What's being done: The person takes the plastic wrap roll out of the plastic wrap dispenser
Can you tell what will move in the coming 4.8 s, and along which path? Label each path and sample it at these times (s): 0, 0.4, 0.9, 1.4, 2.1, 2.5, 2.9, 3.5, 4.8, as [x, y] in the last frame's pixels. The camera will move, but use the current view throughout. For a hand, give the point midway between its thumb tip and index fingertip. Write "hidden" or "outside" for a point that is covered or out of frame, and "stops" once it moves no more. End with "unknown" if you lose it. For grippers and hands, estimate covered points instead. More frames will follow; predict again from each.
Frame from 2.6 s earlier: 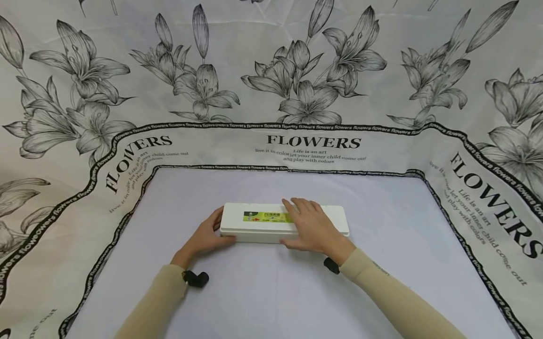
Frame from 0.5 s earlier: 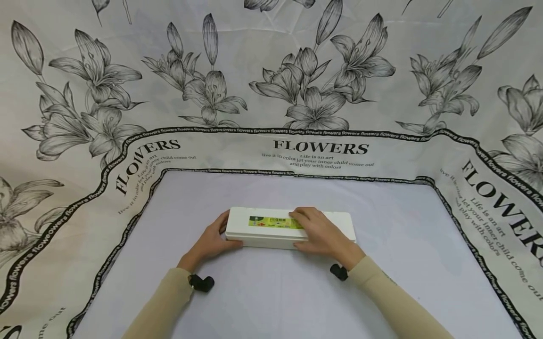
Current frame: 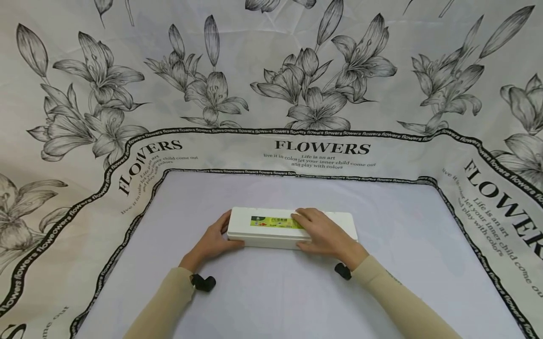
right hand: [302, 228] [306, 230] [343, 235] [347, 233] stops

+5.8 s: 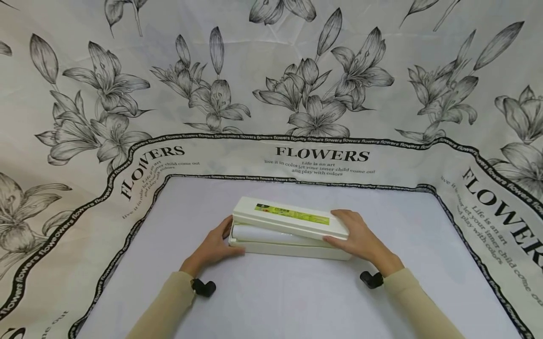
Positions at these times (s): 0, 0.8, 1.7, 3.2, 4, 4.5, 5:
white dispenser lid with green label: [294, 216] [316, 204] [380, 214] [403, 228] [408, 232] stops
right hand: [335, 223] [360, 218] [422, 232] [427, 236] [353, 231] [350, 238] [348, 237]

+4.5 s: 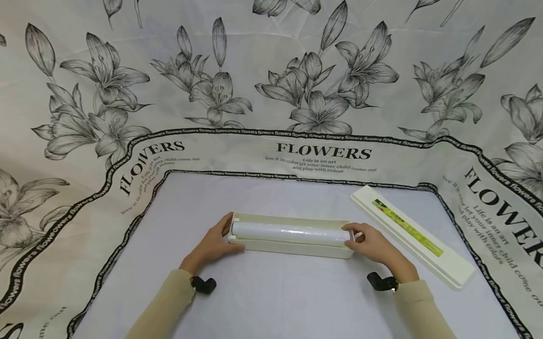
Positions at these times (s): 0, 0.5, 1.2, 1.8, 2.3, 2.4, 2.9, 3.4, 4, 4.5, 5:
right hand: [350, 237] [349, 236] [350, 232] [340, 230] [336, 239] [336, 240] [336, 237] [337, 236] [344, 235] stops

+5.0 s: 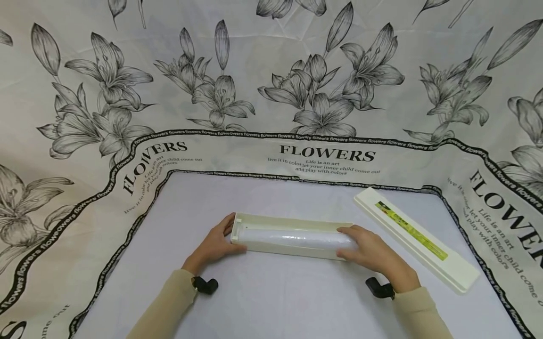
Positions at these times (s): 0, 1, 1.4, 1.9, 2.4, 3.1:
plastic wrap roll: [304, 239] [331, 224] [358, 223] [377, 228] [381, 235] [379, 237]
right hand: [345, 241] [376, 241] [401, 247] [418, 257] [422, 262] [420, 265]

